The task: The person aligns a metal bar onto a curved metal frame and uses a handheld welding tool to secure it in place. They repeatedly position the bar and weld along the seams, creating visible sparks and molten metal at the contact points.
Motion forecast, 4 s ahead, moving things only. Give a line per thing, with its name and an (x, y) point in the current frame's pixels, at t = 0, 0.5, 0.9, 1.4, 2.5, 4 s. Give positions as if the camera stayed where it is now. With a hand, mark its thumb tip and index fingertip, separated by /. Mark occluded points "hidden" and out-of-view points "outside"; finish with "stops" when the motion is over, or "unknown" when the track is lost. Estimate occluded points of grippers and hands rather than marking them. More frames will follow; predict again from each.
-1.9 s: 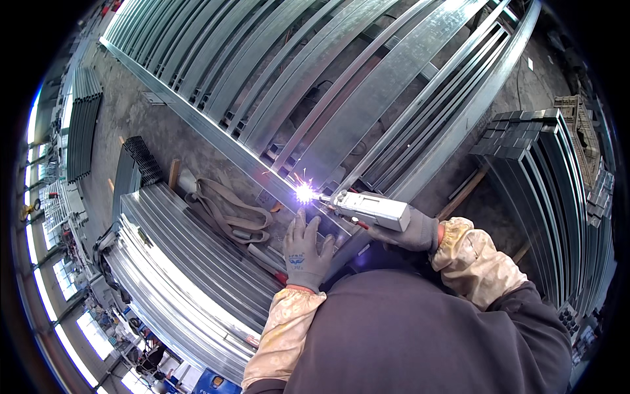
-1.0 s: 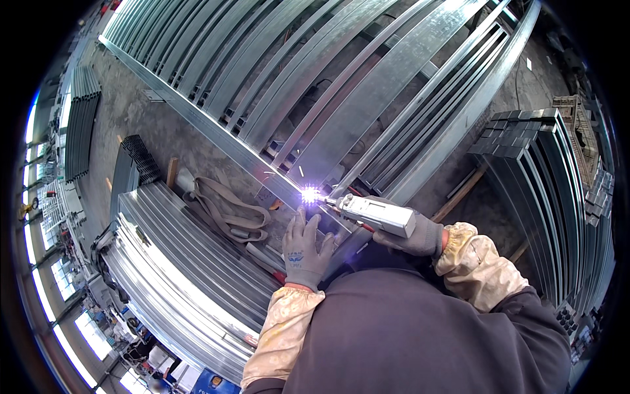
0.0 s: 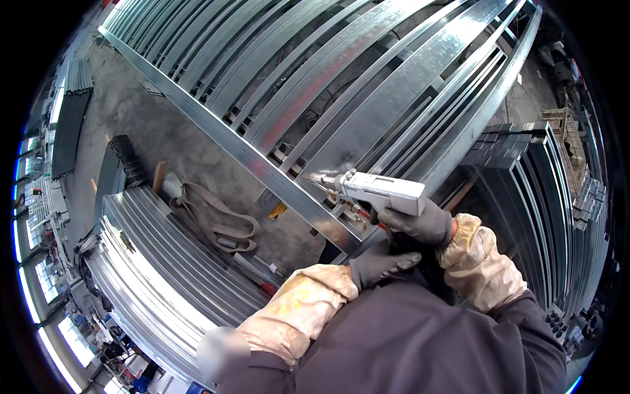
handheld welding gun: (384, 192) (379, 196) (375, 195) (375, 196) (378, 202) (384, 214)
left hand: (417, 258)/(422, 247) (416, 259)/(419, 247) (415, 258)/(417, 246) (416, 258)/(417, 250) (417, 257)/(420, 253) (418, 273)/(411, 273)
right hand: (379, 218)/(373, 214) (371, 217)/(362, 197) (367, 216)/(357, 194) (366, 218)/(356, 193) (370, 223)/(358, 191) (376, 236)/(365, 199)

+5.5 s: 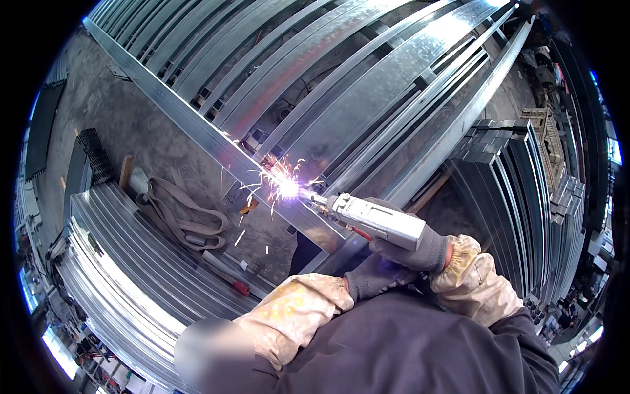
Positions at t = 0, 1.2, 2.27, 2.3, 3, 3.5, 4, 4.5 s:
handheld welding gun: (380, 220) (384, 226) (386, 228) (386, 228) (410, 200) (416, 167) (439, 151) (417, 189)
narrow metal bar: (328, 81) (328, 81) (328, 81) (328, 81) (328, 81) (328, 81) (347, 66) (354, 60)
left hand: (413, 276)/(412, 272) (415, 281)/(415, 277) (416, 279)/(417, 279) (416, 279)/(417, 279) (423, 270)/(423, 257) (426, 253)/(422, 239) (266, 158)/(257, 127) (265, 161)/(260, 132)
right hand: (373, 246)/(358, 211) (378, 253)/(365, 213) (384, 253)/(368, 213) (384, 253)/(368, 214) (405, 232)/(390, 192) (410, 200)/(393, 150) (427, 180)/(416, 151) (406, 217)/(403, 168)

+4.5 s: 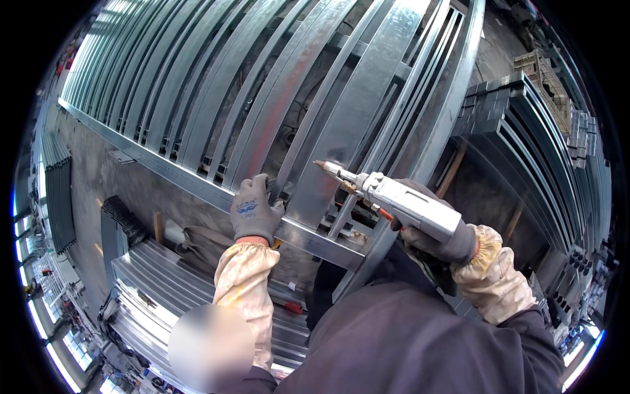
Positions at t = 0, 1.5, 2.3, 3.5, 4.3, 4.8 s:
handheld welding gun: (411, 205) (367, 198) (416, 151) (431, 145) (416, 104) (426, 103)
narrow metal bar: (324, 91) (314, 98) (356, 24) (375, 11) (352, 37) (349, 48)
left hand: (279, 204)/(266, 180) (374, 258)/(373, 249) (312, 141)/(298, 118) (307, 131)/(296, 129) (312, 130)/(303, 130) (314, 125)/(300, 125)
right hand: (406, 233)/(393, 189) (369, 227)/(352, 200) (412, 181)/(402, 153) (430, 173)/(418, 130) (418, 120)/(414, 126) (423, 117)/(416, 127)

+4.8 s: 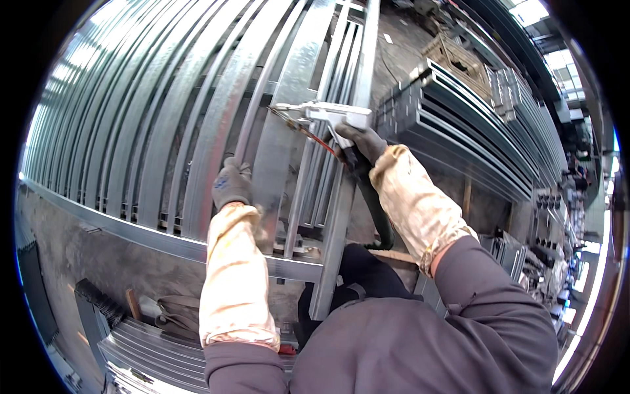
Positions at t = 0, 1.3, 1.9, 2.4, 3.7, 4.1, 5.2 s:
handheld welding gun: (335, 115) (327, 128) (321, 126) (290, 165) (268, 202) (270, 202) (275, 204)
narrow metal bar: (261, 89) (271, 64) (271, 52) (236, 141) stops
left hand: (248, 165)/(236, 168) (239, 174)/(229, 178) (235, 176)/(216, 167) (391, 210)/(388, 200) (361, 221)/(368, 217) (360, 219)/(372, 222) (367, 224)/(372, 224)
right hand: (335, 127)/(332, 138) (332, 144)/(324, 146) (328, 139)/(316, 135) (298, 190)/(280, 186) (272, 221)/(257, 217) (273, 221)/(258, 219) (278, 226)/(266, 223)

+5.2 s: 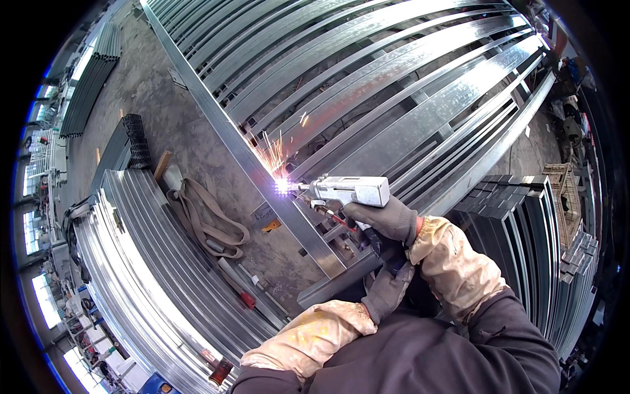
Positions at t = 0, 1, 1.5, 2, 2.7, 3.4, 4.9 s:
handheld welding gun: (352, 191) (359, 192) (379, 186) (241, 248) (115, 268) (117, 155) (451, 385)
slatted metal frame: (303, 59) (303, 59) (303, 59) (303, 59) outside outside (316, 2)
left hand: (405, 268)/(408, 271) (415, 270)/(420, 266) (426, 282)/(427, 270) (288, 341)/(298, 335) (171, 311)/(181, 296) (166, 244)/(169, 232) (242, 122)/(249, 108)
right hand: (345, 211)/(335, 200) (356, 213)/(344, 201) (382, 228)/(366, 197) (311, 281)/(326, 236) (390, 239)/(400, 247) (376, 243)/(393, 251) (438, 390)/(453, 352)

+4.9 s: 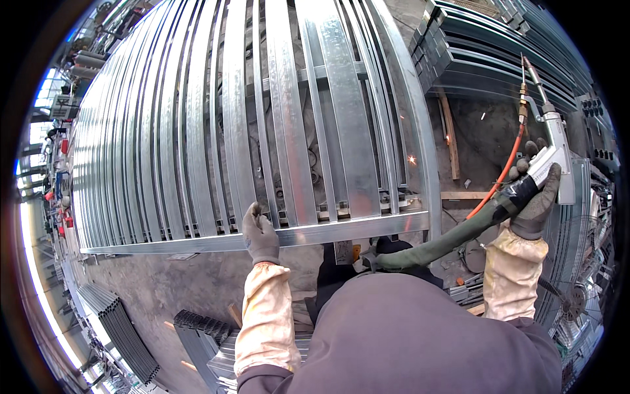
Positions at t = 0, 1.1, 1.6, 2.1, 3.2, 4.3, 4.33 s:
handheld welding gun: (556, 153) (581, 182) hidden hidden hidden hidden outside
left hand: (264, 215)/(256, 203) (285, 178)/(281, 156) (289, 179)/(283, 157) (288, 179)/(282, 157) (284, 181)/(280, 160) (277, 184)/(272, 165) (279, 180)/(274, 160)
right hand: (556, 165)/(532, 139) (574, 202)/(565, 167) unknown

